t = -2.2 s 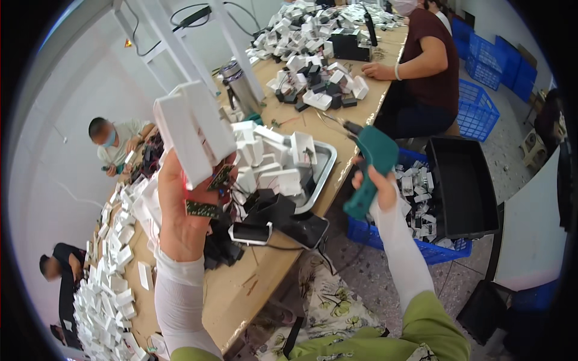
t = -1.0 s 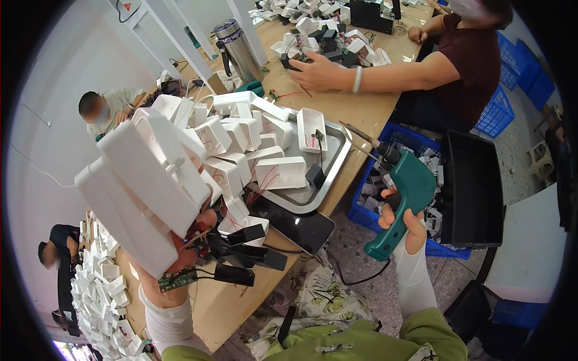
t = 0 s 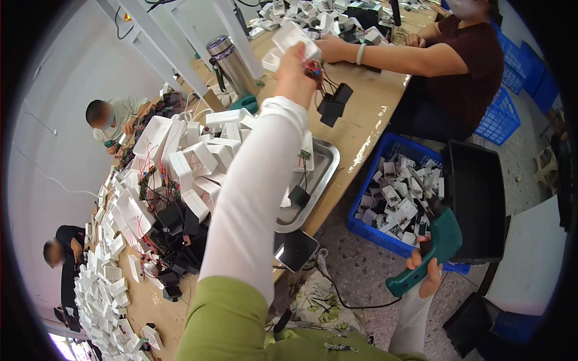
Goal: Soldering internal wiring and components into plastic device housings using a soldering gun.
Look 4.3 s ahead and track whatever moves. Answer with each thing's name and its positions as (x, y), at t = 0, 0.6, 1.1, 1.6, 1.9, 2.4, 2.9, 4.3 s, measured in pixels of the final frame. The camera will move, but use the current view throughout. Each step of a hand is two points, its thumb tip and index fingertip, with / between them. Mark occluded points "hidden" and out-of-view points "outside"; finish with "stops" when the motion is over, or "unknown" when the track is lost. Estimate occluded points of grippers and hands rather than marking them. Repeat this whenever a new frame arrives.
teal soldering gun: (443, 238) (428, 235) (318, 267) (228, 309) (218, 314) (190, 317) (189, 322) (210, 327)
bunch of white housings with wired components: (296, 52) (296, 83) hidden hidden hidden hidden hidden hidden
white housing with wired circuit board and battery: (152, 337) (152, 337) (152, 337) (152, 337) (159, 330) (189, 326) (184, 332) (173, 331)
left hand: (295, 41)/(298, 46) (279, 59)/(263, 37) (59, 274)/(56, 265) (151, 345)/(137, 339) (158, 340)/(152, 331) (182, 335)/(176, 332) (184, 350)/(180, 347) (158, 327)/(152, 319)
right hand: (435, 258)/(432, 234) (419, 262)/(413, 232) (330, 300)/(305, 263) (247, 338)/(230, 303) (234, 340)/(221, 308) (198, 336)/(190, 309) (193, 340)/(190, 313) (220, 348)/(209, 316)

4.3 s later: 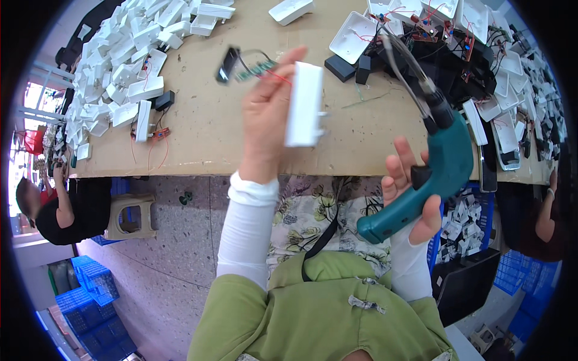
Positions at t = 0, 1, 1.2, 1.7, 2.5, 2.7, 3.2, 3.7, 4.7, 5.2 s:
teal soldering gun: (446, 161) (425, 148) (425, 150) (432, 124) (423, 154) (422, 153) (417, 150) (422, 144) (423, 135) (424, 143)
white housing with wired circuit board and battery: (304, 104) (370, 122) (370, 127) (362, 134) (356, 132) (357, 132) (350, 128) (346, 125) (349, 124) (345, 120)
left hand: (290, 77)/(298, 59) (326, 150)/(330, 126) (327, 144)/(325, 130) (330, 139)/(324, 132) (315, 134)/(310, 135) (318, 130)/(316, 122) (316, 129)/(319, 110) (329, 136)/(333, 129) (332, 149)/(334, 142) (321, 134)/(323, 127)
right hand: (442, 198)/(425, 144) (420, 178)/(405, 132) (421, 182)/(403, 137) (428, 143)/(416, 112) (405, 174)/(410, 138) (406, 171)/(410, 136) (395, 166)/(403, 134) (382, 161)/(408, 127) (367, 156)/(384, 126) (386, 157)/(412, 125)

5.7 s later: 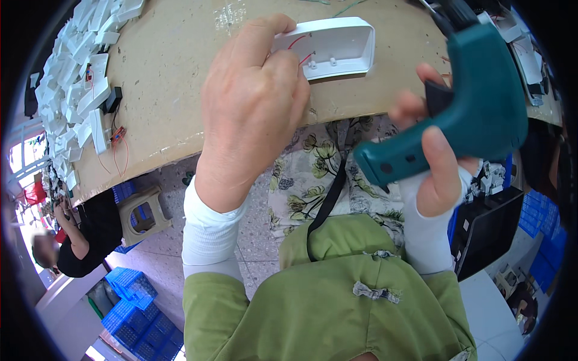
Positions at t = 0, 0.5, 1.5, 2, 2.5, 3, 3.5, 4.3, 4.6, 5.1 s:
teal soldering gun: (481, 97) (491, 130) (441, 180) (448, 167) (446, 165) stops
left hand: (290, 65)/(289, 58) (292, 62)/(292, 53) (309, 60)/(310, 51) (310, 57)/(307, 51) (311, 58)/(309, 52) (316, 72)/(304, 53) (315, 70)/(306, 50) (312, 67)/(303, 50) stops
right hand: (435, 130)/(449, 69) (440, 170)/(453, 101) (405, 222)/(416, 164) (412, 210)/(424, 153) (409, 210)/(425, 148) (408, 208)/(423, 148) (407, 208)/(419, 148) (404, 209)/(417, 151) stops

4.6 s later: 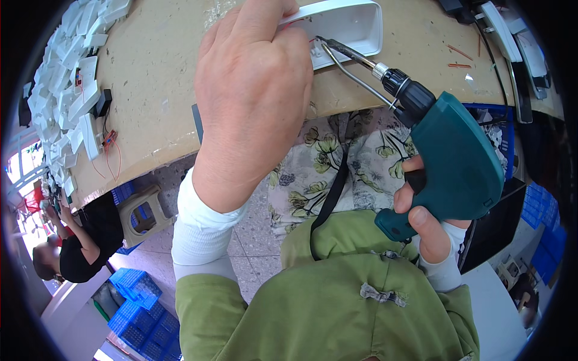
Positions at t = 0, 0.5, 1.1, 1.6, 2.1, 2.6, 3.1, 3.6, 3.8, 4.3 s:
teal soldering gun: (455, 157) (454, 158) (453, 160) (456, 161) (454, 161) (453, 161) (461, 170) (499, 196) (511, 186) (522, 166)
white housing with wired circuit board and battery: (331, 32) (330, 33) (331, 32) (331, 32) (332, 30) (331, 33) (330, 32) (325, 36) (374, 17) outside
left hand: (308, 53)/(299, 38) (307, 54)/(298, 40) (308, 50)/(301, 37) (319, 49)/(311, 38) (310, 46)/(304, 38) (311, 46)/(305, 39) (315, 45)/(307, 42) (304, 80)/(317, 16) (335, 37)/outside (105, 38)/(72, 46)
right hand: (413, 208)/(426, 145) (412, 208)/(426, 148) (408, 210)/(424, 152) (415, 211)/(429, 146) (413, 210)/(428, 144) (415, 213)/(430, 144) (420, 219)/(436, 150) (458, 227)/(460, 171) (474, 222)/(482, 164) (486, 201)/(499, 147)

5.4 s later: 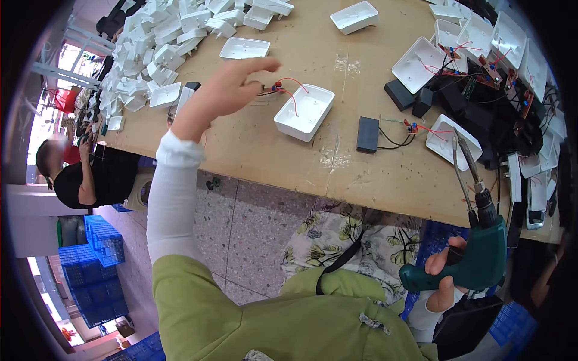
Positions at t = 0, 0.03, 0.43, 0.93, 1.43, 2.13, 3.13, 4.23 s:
teal soldering gun: (480, 255) (480, 256) (458, 177) (365, 61) (398, 91) (395, 134) (384, 125) (402, 147)
white housing with wired circuit board and battery: (304, 112) (305, 112) (304, 109) (313, 111) (327, 120) (327, 130) (322, 121) (329, 133)
left hand: (262, 74)/(267, 68) (268, 77)/(274, 73) (269, 84)/(267, 83) (307, 155)/(307, 146) (297, 158)/(295, 148) (307, 153)/(308, 146) (307, 161)/(307, 153) (302, 136)/(304, 130)
right hand: (445, 277)/(468, 236) (445, 277)/(468, 236) (434, 212)/(439, 158) (366, 69)/(341, 67) (387, 109)/(373, 89) (373, 163)/(378, 113) (331, 156)/(343, 128) (359, 169)/(385, 122)

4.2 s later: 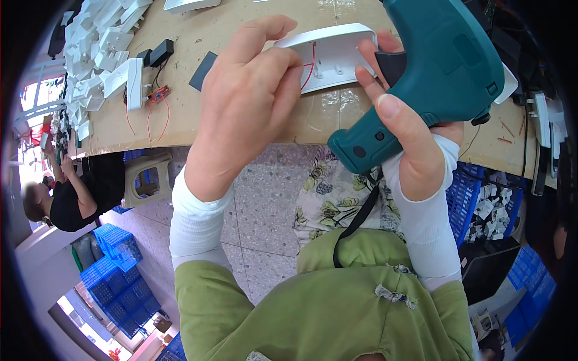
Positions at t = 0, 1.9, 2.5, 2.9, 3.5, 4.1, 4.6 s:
teal soldering gun: (443, 68) (446, 169) (446, 168) (447, 168) (446, 168) (447, 169) (454, 176)
left hand: (289, 68)/(290, 60) (313, 70)/(308, 65) stops
right hand: (386, 101)/(408, 36) (407, 215)/(422, 158) (406, 214)/(423, 155) (405, 215)/(420, 164) (407, 218)/(418, 165) (407, 218)/(419, 164) (414, 225)/(429, 163)

